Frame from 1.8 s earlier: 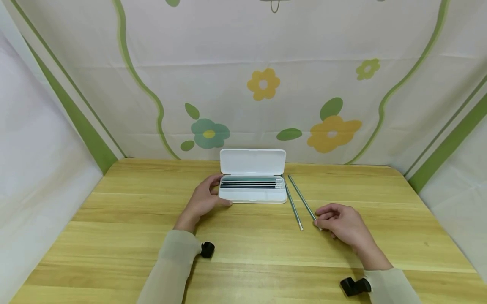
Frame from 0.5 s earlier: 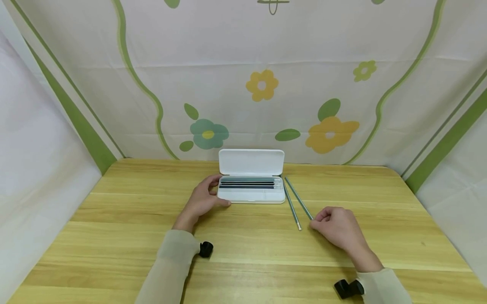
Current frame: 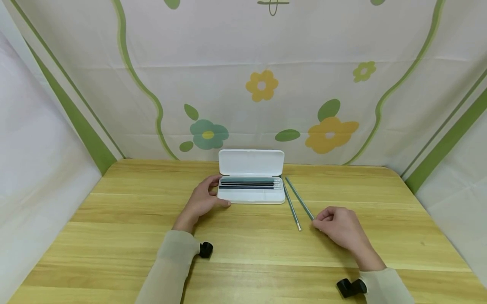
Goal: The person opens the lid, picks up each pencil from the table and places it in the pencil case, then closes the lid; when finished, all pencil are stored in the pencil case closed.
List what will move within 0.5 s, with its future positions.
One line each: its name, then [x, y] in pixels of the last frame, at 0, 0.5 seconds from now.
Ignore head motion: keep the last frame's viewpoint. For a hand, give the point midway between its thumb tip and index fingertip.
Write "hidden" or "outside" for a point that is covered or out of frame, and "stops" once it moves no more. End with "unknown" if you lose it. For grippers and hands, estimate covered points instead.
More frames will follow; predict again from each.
right hand: [317, 226] [322, 217]

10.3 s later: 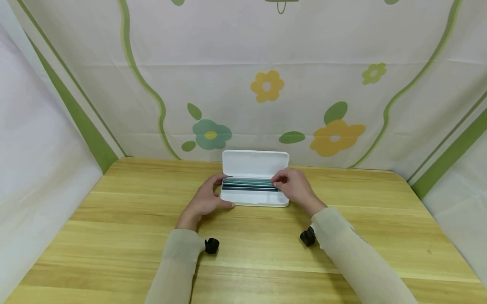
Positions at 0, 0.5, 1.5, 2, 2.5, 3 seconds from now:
white hinged pencil case: [255, 181] [255, 181] [256, 182] [255, 188] stops
right hand: [275, 184] [276, 183] [292, 165] [289, 176] [285, 189] [283, 191]

